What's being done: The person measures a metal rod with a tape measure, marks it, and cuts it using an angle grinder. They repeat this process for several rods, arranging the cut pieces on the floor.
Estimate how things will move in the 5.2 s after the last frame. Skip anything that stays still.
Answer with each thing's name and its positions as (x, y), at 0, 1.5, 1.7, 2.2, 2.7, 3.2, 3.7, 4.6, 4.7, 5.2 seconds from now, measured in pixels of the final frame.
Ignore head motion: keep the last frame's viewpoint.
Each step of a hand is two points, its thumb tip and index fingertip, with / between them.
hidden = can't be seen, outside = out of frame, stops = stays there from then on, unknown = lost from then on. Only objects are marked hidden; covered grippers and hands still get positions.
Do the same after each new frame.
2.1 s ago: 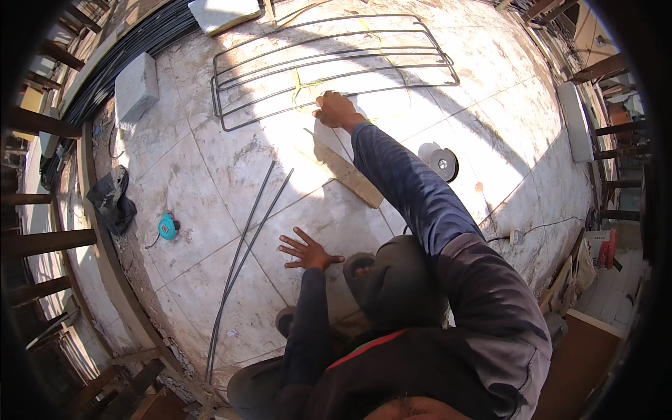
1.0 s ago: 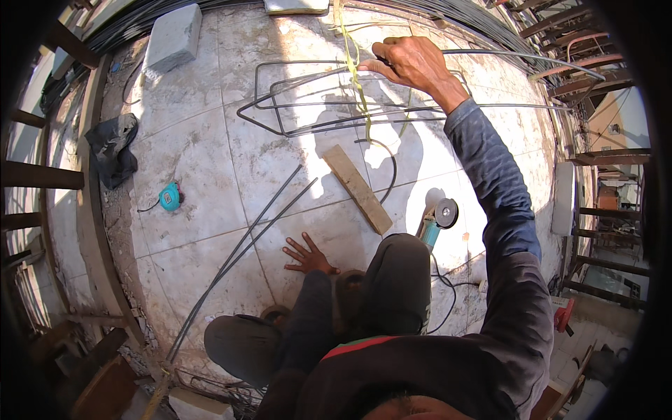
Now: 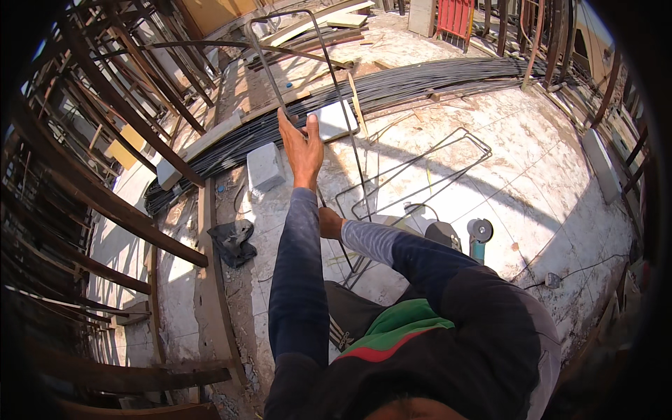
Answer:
rectangular bent rebar loop: (315, 131) (323, 207) (310, 220) (294, 248) (338, 219) (309, 201) (310, 219) (320, 251) (333, 240) (333, 240)
rectangular bent rebar loop: (415, 178) (415, 178) (415, 178) (415, 178) (415, 178) (415, 178) (415, 178) (413, 205) (405, 209) (359, 196)
left hand: (305, 121)/(279, 114) (241, 153)/(261, 164) (215, 187)/(238, 197) (287, 239)/(250, 237) (248, 264)/(264, 260) (239, 271)/(258, 270) (224, 282)/(243, 277) (273, 269)/(283, 263) (278, 262)/(292, 260) (256, 256)/(262, 246)
right hand: (313, 227)/(314, 227) (348, 83)/(351, 109) (301, 105)/(308, 129) (191, 229)/(206, 234) (270, 255)/(268, 246) (383, 230)/(385, 226) (383, 233)/(382, 228) (375, 243)/(402, 222) (362, 244)/(392, 221) (283, 211)/(308, 198)

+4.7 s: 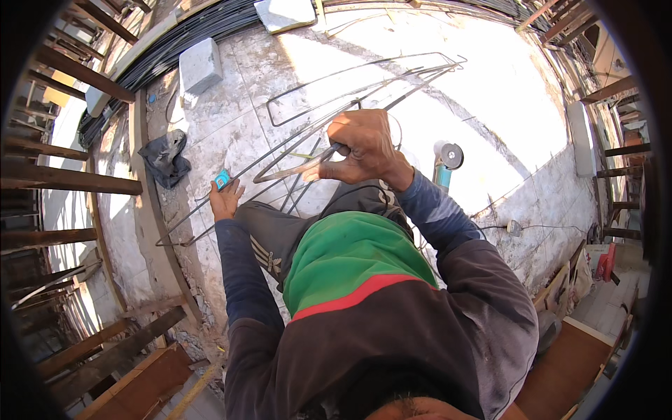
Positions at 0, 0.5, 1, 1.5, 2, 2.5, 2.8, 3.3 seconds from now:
rectangular bent rebar loop: (362, 115) (317, 94) (302, 107) (304, 111) (307, 120) (315, 112) (291, 119) (279, 120)
left hand: (211, 180)/(226, 175) (177, 189)/(185, 173) (190, 151)/(201, 154) (182, 143)/(194, 148) (185, 159)/(194, 158) (194, 191)/(200, 189) (177, 183)/(182, 177) (162, 191)/(165, 183)
right hand: (308, 178)/(353, 146) (195, 133)/(233, 107) (293, 84)/(309, 69) (331, 123)/(326, 126) (330, 129)/(326, 133) (317, 109)/(323, 108) (322, 116)/(324, 116) (318, 131)/(329, 131)

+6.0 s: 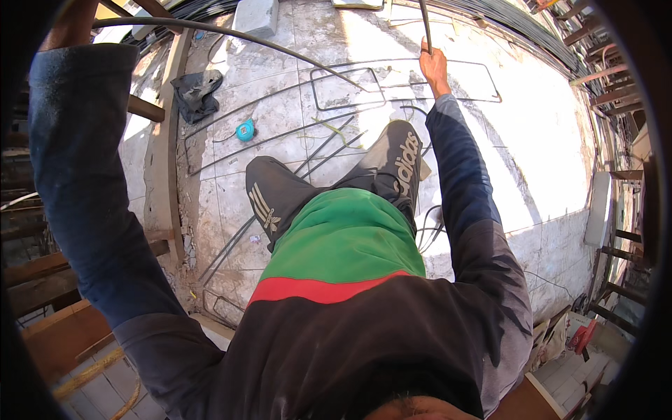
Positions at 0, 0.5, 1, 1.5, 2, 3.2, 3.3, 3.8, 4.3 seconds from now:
rectangular bent rebar loop: (352, 31) (407, 37) (423, 32) (413, 3) (445, 37) (280, 63) (277, 69) (366, 118) (374, 165)
right hand: (424, 39)/(425, 59) (450, 59)/(440, 74) (455, 64)/(440, 76) (438, 63)/(429, 73) (471, 63)/(449, 72) (376, 1)/(415, 10) (378, 4)/(417, 13) (382, 66)/(404, 55) (374, 129)/(382, 121)

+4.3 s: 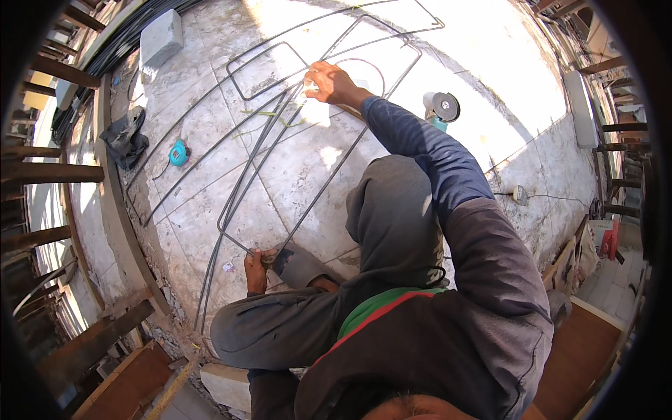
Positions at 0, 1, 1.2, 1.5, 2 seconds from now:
rectangular bent rebar loop: (320, 136) (339, 129) (342, 130) (346, 134) (333, 133)
left hand: (255, 250)/(261, 254) (270, 198)/(265, 197) (293, 173)/(295, 177) (303, 173)/(300, 178) (286, 169)/(286, 174)
right hand: (303, 94)/(310, 84) (372, 144)/(369, 153) (373, 142)/(371, 150) (367, 153)/(377, 150) (364, 151)/(365, 154)

